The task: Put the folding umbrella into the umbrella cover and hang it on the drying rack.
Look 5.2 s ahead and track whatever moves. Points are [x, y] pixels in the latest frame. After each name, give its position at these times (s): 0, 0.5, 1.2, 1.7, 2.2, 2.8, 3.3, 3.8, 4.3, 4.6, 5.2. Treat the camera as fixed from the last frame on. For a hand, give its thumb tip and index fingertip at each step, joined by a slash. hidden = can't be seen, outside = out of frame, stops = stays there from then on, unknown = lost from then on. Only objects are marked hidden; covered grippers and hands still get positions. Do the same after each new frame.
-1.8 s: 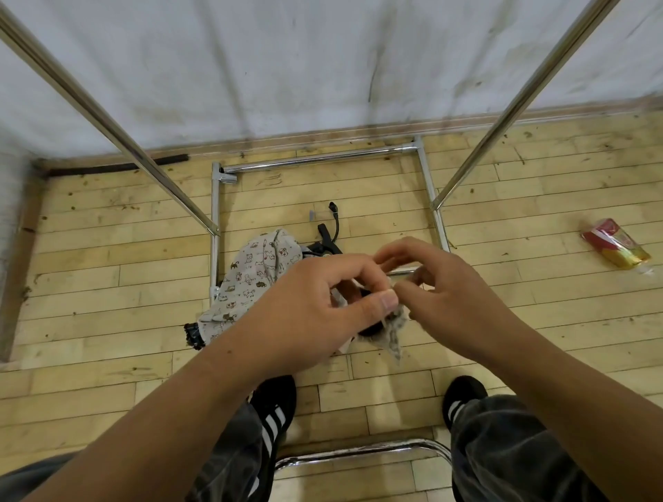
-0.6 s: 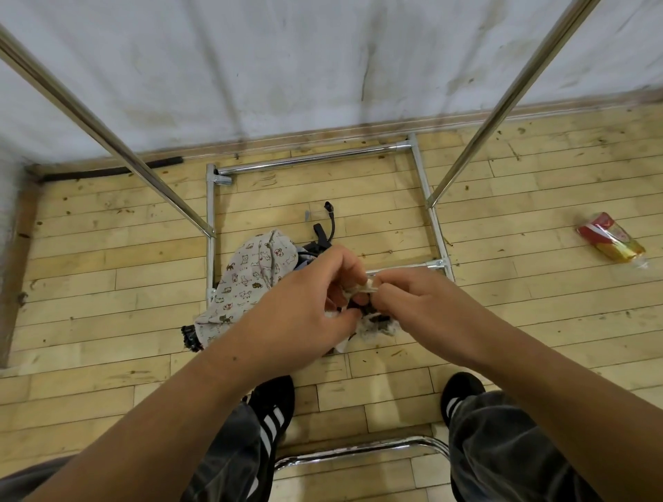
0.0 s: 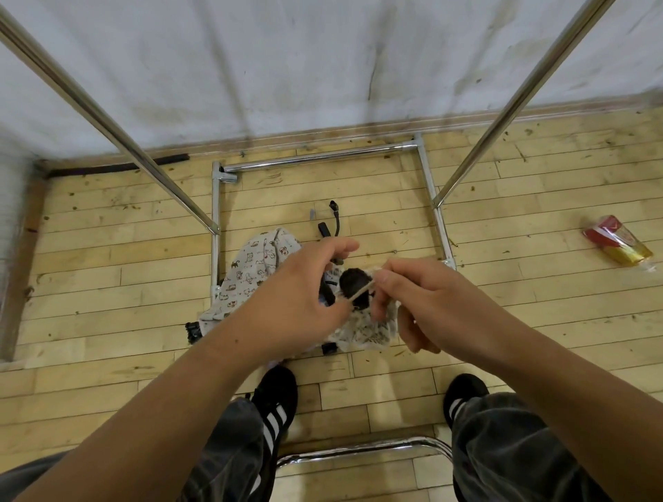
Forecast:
leaf-print drawstring cover with black umbrella inside: [365, 319] [360, 307] [381, 336] [358, 297] [355, 294] [354, 296] [351, 293] [347, 296] [347, 320] [319, 325] [253, 331]
left hand: [357, 302]/[360, 240] [384, 331]/[367, 241] [394, 312]/[389, 276] [393, 308]/[394, 276] [384, 304]/[394, 275] [382, 306]/[384, 292] [369, 302]/[380, 279] [368, 285]/[383, 279] [363, 270]/[370, 283] [346, 266]/[354, 284] [247, 192]/[257, 192]
right hand: [380, 270]/[379, 310] [367, 262]/[353, 292] [369, 259]/[340, 282] [375, 250]/[365, 287] [374, 252]/[356, 290] [368, 261]/[361, 306] [355, 277]/[353, 323] [354, 299]/[363, 318] [370, 283]/[374, 298] [363, 273]/[359, 293] [250, 199]/[248, 230]

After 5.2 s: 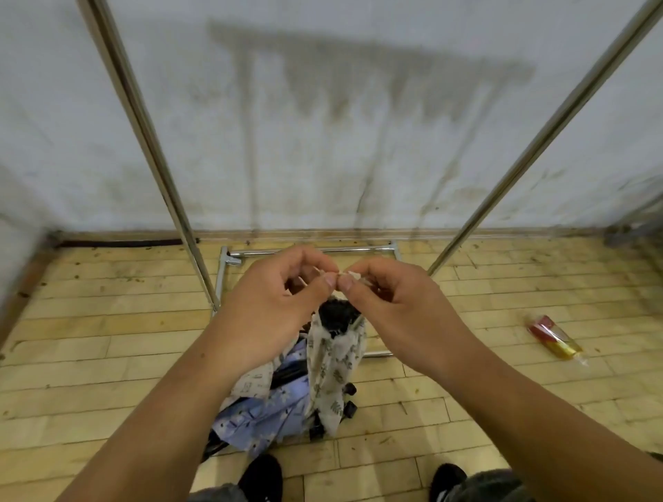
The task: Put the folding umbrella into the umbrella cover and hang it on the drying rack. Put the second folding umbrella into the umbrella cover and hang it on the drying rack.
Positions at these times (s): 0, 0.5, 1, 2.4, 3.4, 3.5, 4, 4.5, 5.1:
leaf-print drawstring cover with black umbrella inside: [334, 357] [294, 314] [222, 187] [192, 76] [206, 83] [209, 85] [214, 80] [206, 92] [206, 92]
left hand: [335, 272]/[342, 273] [290, 228]/[291, 211] [252, 200]/[182, 117] [203, 169]/[192, 163] [222, 177]/[213, 162] [224, 174]/[211, 162] [217, 144]/[171, 107] [284, 208]/[279, 194] [270, 338]/[278, 326]
right hand: [341, 276]/[335, 293] [289, 181]/[285, 199] outside unknown

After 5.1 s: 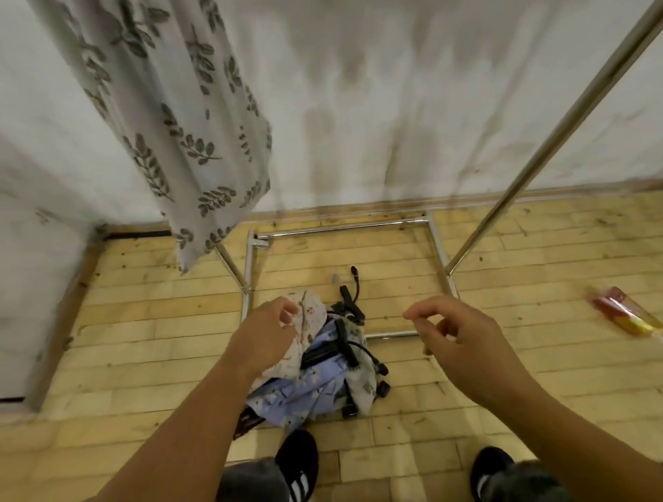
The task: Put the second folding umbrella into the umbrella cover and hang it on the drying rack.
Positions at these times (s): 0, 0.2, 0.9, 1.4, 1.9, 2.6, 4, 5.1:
beige cartoon-print drawstring cover: [295, 331] [295, 331] [295, 331] [295, 331] [303, 319] [391, 341] [400, 330] [402, 331]
left hand: [288, 327]/[296, 313] [273, 365]/[278, 359] [291, 393]/[286, 373] [295, 399]/[292, 380] [292, 344]/[293, 357] [374, 292]/[390, 290] [381, 329]/[393, 314] [387, 316]/[378, 337]
right hand: [412, 320]/[402, 317] [399, 319]/[389, 317] [389, 357]/[378, 355] [392, 366]/[382, 365] [399, 368]/[391, 368] [407, 332]/[401, 326] [397, 357]/[379, 333] [420, 314]/[408, 321]

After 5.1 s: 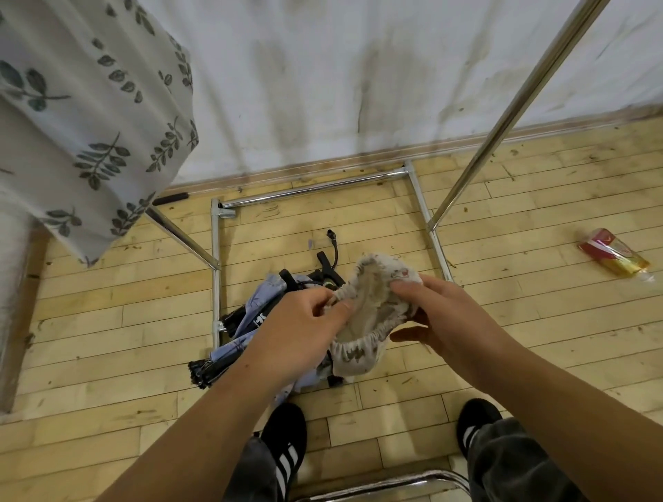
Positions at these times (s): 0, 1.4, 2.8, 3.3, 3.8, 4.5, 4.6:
beige cartoon-print drawstring cover: [368, 316] [364, 300] [337, 323] [327, 317] [334, 306] [336, 311] [338, 310]
left hand: [354, 294]/[346, 319] [392, 339]/[406, 323] [317, 274]/[321, 284] [312, 278]/[312, 276] [316, 286]/[318, 276] [323, 305]/[329, 288] [323, 307]/[331, 289]
right hand: [392, 288]/[380, 296] [383, 298]/[361, 300] [390, 292]/[390, 280] [438, 316]/[430, 314] [441, 331]/[441, 330] [423, 338]/[425, 334] [423, 338]/[421, 336]

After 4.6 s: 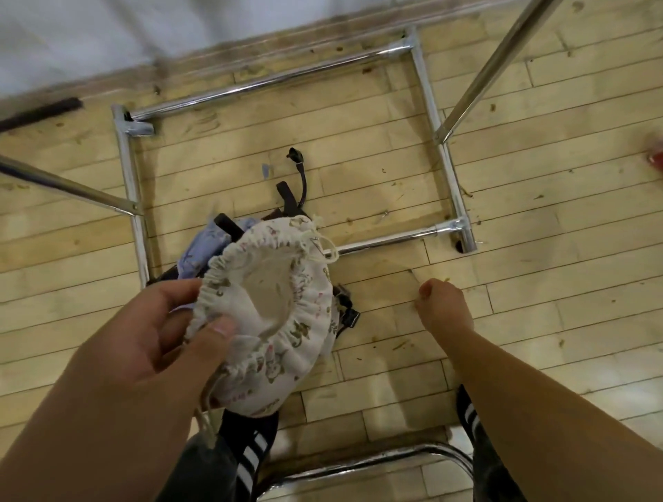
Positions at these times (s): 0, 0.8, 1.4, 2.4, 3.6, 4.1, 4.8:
beige cartoon-print drawstring cover: [269, 313] [276, 317] [272, 383] [217, 446] [252, 421] [269, 400] [276, 384]
left hand: [224, 325]/[235, 290] [240, 319]/[242, 288] [240, 373]/[227, 274] unknown
right hand: [422, 296]/[420, 292] [398, 290]/[396, 288] [464, 253]/[460, 264] [316, 401]/[326, 417] [293, 444]/[286, 378] [343, 391]/[319, 314] [378, 321]/[407, 342]

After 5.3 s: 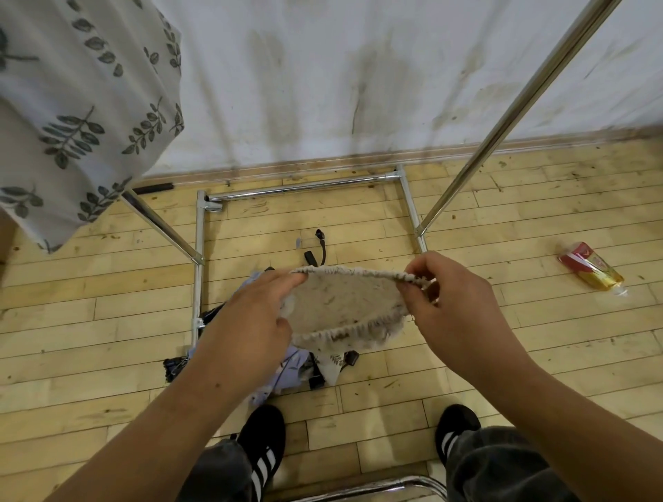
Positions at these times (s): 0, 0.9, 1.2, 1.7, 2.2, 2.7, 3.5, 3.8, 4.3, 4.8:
beige cartoon-print drawstring cover: [344, 308] [366, 315] [348, 320] [340, 320] [340, 328] [343, 326] [359, 333] [376, 349] [436, 404] [429, 407]
black hand pump with T-handle and hose: [309, 362] [309, 362] [309, 362] [309, 362] [309, 362] [257, 318] [271, 322] [261, 347] hidden hidden
left hand: [278, 315]/[305, 266] [240, 304]/[245, 300] [237, 334]/[234, 326] [228, 368]/[220, 343] [223, 366]/[213, 348] [236, 370]/[221, 355] [243, 355]/[239, 345] [236, 346]/[229, 331] [213, 369]/[211, 342] [169, 401]/[169, 368]
right hand: [399, 278]/[400, 286] [397, 300]/[399, 306] [378, 311]/[379, 313] [370, 319]/[369, 316] [371, 325]/[370, 325] [374, 327]/[373, 328] [388, 322]/[390, 323] [413, 323]/[404, 320] [473, 360]/[460, 356] [462, 366]/[456, 363]

